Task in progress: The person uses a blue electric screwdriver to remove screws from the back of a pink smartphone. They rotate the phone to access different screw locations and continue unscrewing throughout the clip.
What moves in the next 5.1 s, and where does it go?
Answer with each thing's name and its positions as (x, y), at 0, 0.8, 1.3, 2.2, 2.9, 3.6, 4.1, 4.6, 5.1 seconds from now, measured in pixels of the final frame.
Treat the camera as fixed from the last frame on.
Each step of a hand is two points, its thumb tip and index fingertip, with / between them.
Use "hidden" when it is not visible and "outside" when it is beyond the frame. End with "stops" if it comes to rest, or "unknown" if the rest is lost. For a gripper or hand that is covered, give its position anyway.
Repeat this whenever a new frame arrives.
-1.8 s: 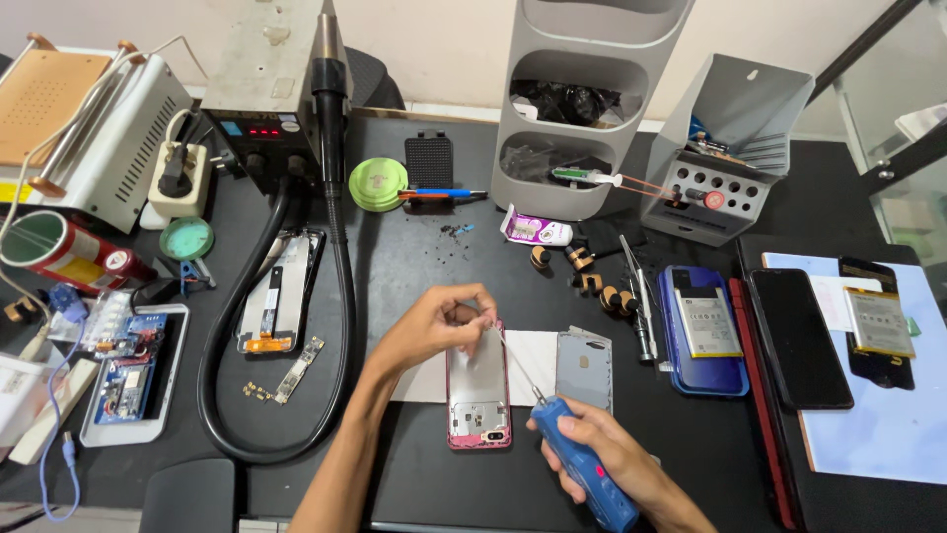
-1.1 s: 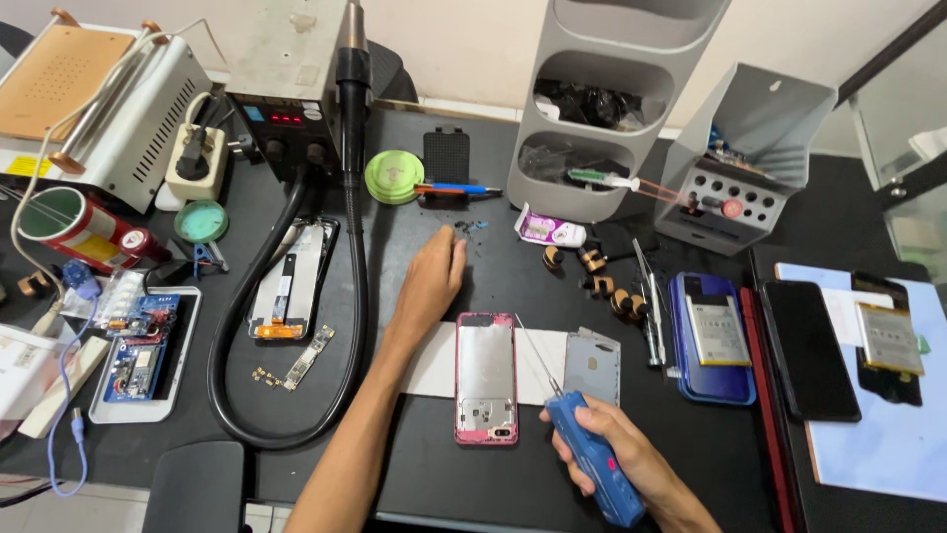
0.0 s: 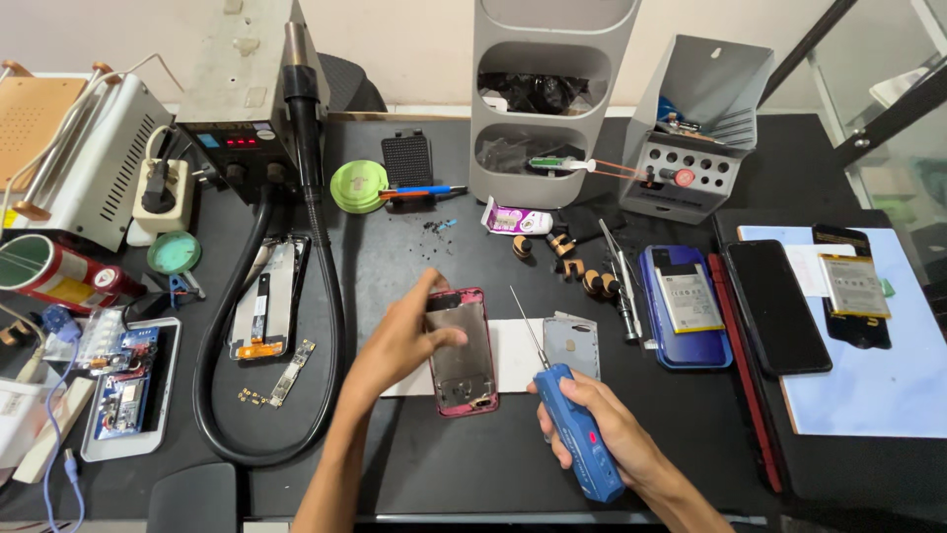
pink smartphone frame: (460, 352) (472, 325) (477, 339) stops
blue electric screwdriver: (577, 431) (563, 420) (542, 453) (566, 440) (559, 452) (552, 454) (552, 456) (554, 454) (546, 443)
left hand: (466, 343)/(443, 298) (448, 341)/(455, 291) (468, 374)/(468, 310) (469, 370)/(483, 331) (473, 380)/(486, 330) stops
right hand: (567, 379)/(533, 392) (539, 422)/(535, 390) (520, 435)/(508, 419) (546, 406)/(531, 402) (533, 416)/(522, 415) (528, 422)/(522, 414) (525, 425)/(520, 408) (527, 425)/(521, 403) (516, 427)/(520, 414)

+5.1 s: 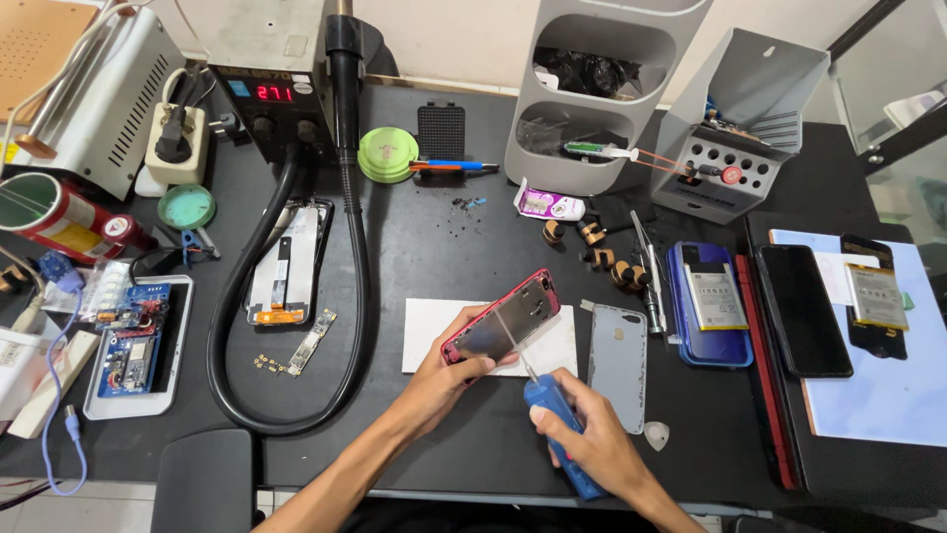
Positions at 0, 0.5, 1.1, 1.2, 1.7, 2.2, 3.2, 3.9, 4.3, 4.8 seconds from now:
blue electric screwdriver: (561, 431) (561, 426) (563, 433) (563, 436) (559, 431) (552, 429) (554, 440) (543, 441) (546, 437) (554, 439)
left hand: (494, 368)/(505, 315) (492, 367)/(503, 310) (493, 364)/(502, 308) (494, 363)/(502, 313) (493, 366)/(501, 315) (489, 340)/(501, 309) (493, 343)/(499, 305) (504, 354)/(502, 308) stops
right hand: (534, 413)/(534, 400) (533, 409)/(534, 394) (534, 415)/(536, 404) (534, 420)/(536, 405) (530, 418)/(535, 404) (522, 424)/(532, 402) (522, 427)/(525, 410) (512, 441)/(519, 427) (515, 434)/(524, 420) (522, 431)/(530, 420)

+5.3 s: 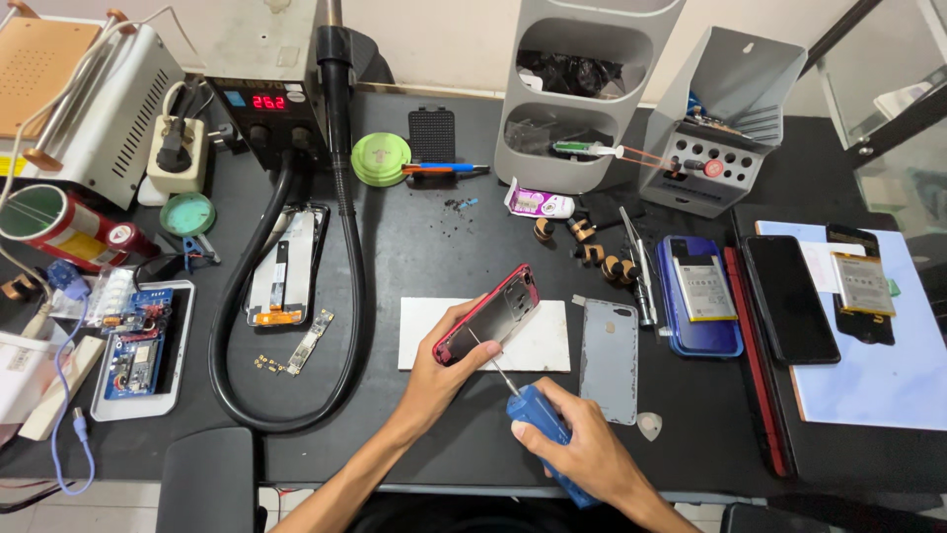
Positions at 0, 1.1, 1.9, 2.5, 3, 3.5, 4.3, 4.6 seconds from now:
pink smartphone frame: (487, 318) (488, 323) (488, 322) (490, 324) (493, 325) (482, 336) (495, 335) (498, 334)
blue electric screwdriver: (546, 432) (560, 409) (545, 420) (538, 423) (544, 420) (565, 425) (573, 420) (566, 423)
left hand: (499, 347)/(492, 301) (487, 338)/(491, 309) (491, 344)/(493, 310) (495, 348)/(496, 313) (491, 345)/(497, 314) (469, 326)/(453, 312) (472, 375)/(452, 307) (485, 338)/(477, 309)
right hand: (515, 427)/(523, 415) (530, 402)/(537, 384) (516, 420)/(526, 401) (510, 432)/(520, 410) (518, 421)/(522, 398) (539, 412)/(533, 390) (549, 399)/(533, 379) (542, 398)/(526, 382)

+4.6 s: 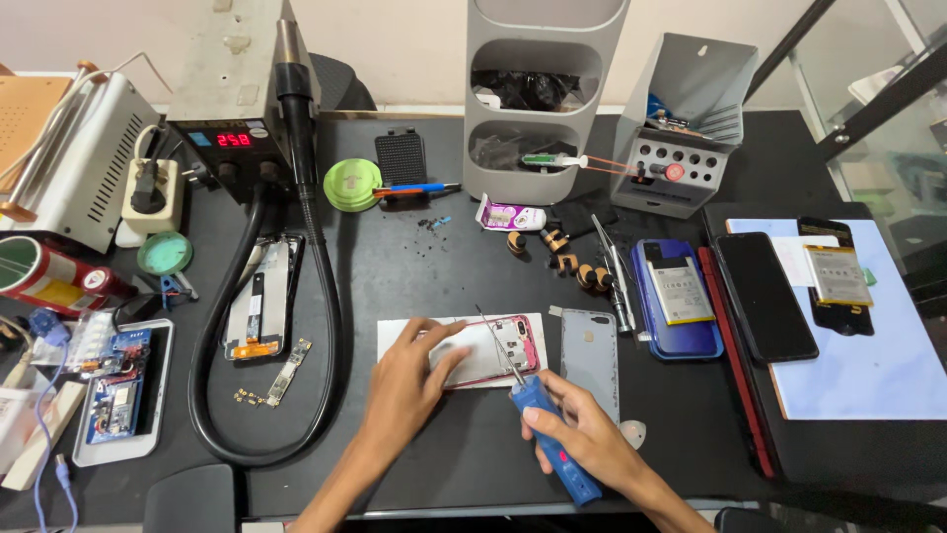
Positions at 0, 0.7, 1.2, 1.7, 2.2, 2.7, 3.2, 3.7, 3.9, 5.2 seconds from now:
pink smartphone frame: (479, 351) (475, 352) (475, 352) (475, 352) (475, 352) (478, 350) (423, 313) (456, 335) (458, 337) (457, 345)
blue electric screwdriver: (553, 437) (553, 434) (552, 434) (562, 450) (576, 434) (577, 431) (568, 421) (560, 424) (560, 420) (544, 441)
left hand: (467, 355)/(459, 327) (465, 321)/(464, 328) (448, 307)/(448, 313) (390, 261)/(390, 279) (411, 280)/(412, 258) (480, 380)/(465, 329) (419, 283)/(453, 278) (463, 299)/(484, 297) (465, 302)/(488, 300) (465, 309)/(484, 312)
right hand: (526, 413)/(512, 397) (527, 420)/(512, 398) (531, 422)/(511, 407) (538, 426)/(516, 419) (553, 407)/(529, 401) (558, 400)/(535, 394) (545, 435)/(541, 397) (532, 440)/(540, 390) (533, 437)/(543, 391) (521, 461)/(529, 412)

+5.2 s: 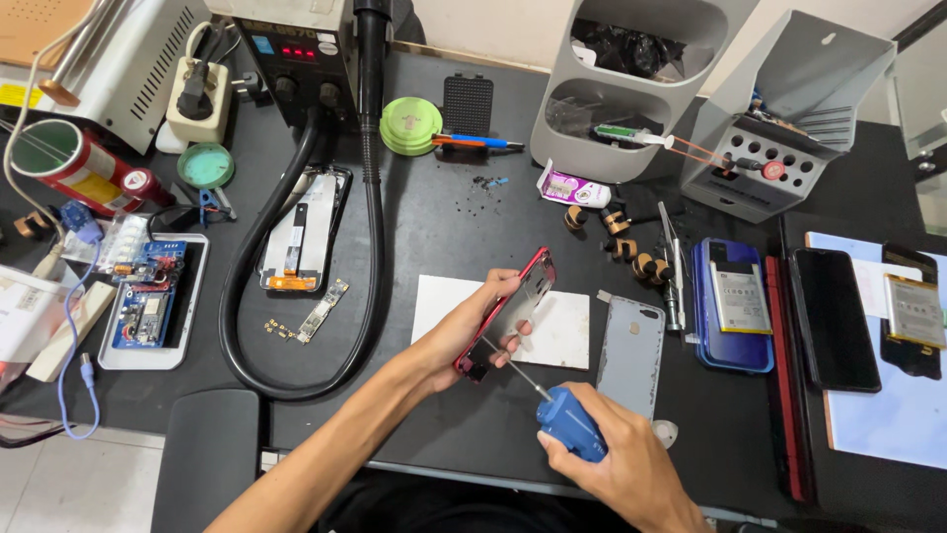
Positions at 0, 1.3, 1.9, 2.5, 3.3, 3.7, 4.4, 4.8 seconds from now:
pink smartphone frame: (506, 315) (497, 298) (507, 314) (512, 319) (510, 316) (505, 305) stops
left hand: (512, 278)/(526, 284) (505, 272)/(510, 267) (501, 273)/(529, 295) (504, 275)/(544, 301) (505, 275)/(539, 297) (505, 270)/(530, 277) (502, 268)/(525, 271) (498, 264)/(521, 269)

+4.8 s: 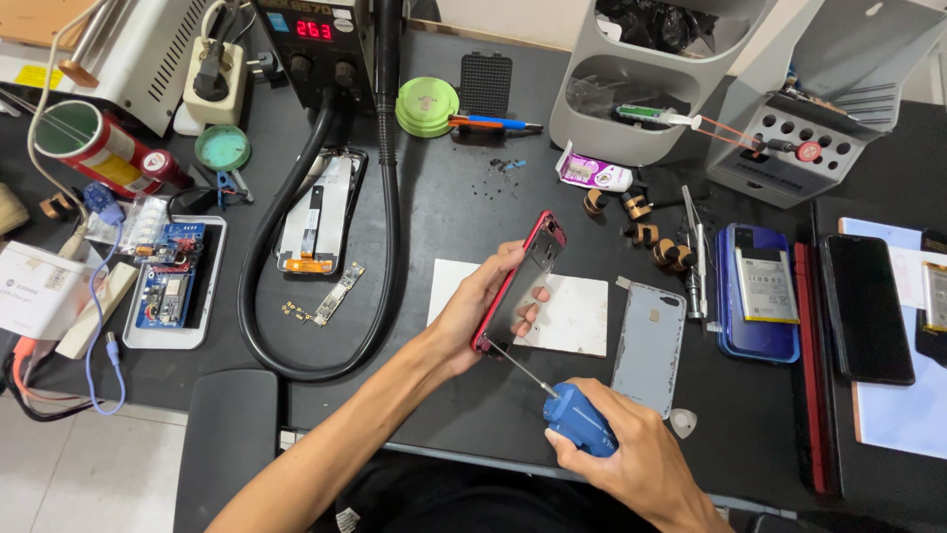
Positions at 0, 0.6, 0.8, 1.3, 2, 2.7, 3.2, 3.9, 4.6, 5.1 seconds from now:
pink smartphone frame: (519, 284) (520, 283) (516, 282) (503, 266) (545, 303) (557, 328) (556, 327) (548, 323) (533, 308) (528, 303)
blue electric screwdriver: (580, 420) (576, 421) (577, 422) (575, 424) (598, 392) (607, 392) (606, 390) (601, 394) (588, 402) (587, 403)
left hand: (516, 249)/(539, 254) (508, 243)/(542, 260) (505, 244)/(536, 248) (481, 235)/(512, 225) (532, 286)/(554, 256) (587, 345)/(571, 282) (586, 338)/(571, 281) (584, 338)/(559, 270) (571, 323)/(540, 258) (564, 317)/(533, 253)
right hand: (550, 442)/(562, 385) (548, 439)/(561, 387) (547, 442)/(557, 388) (547, 442)/(555, 389) (576, 400)/(585, 377) (583, 400)/(595, 374) (580, 400)/(591, 371) (573, 404)/(587, 378) (564, 411)/(576, 387) (560, 413)/(570, 382)

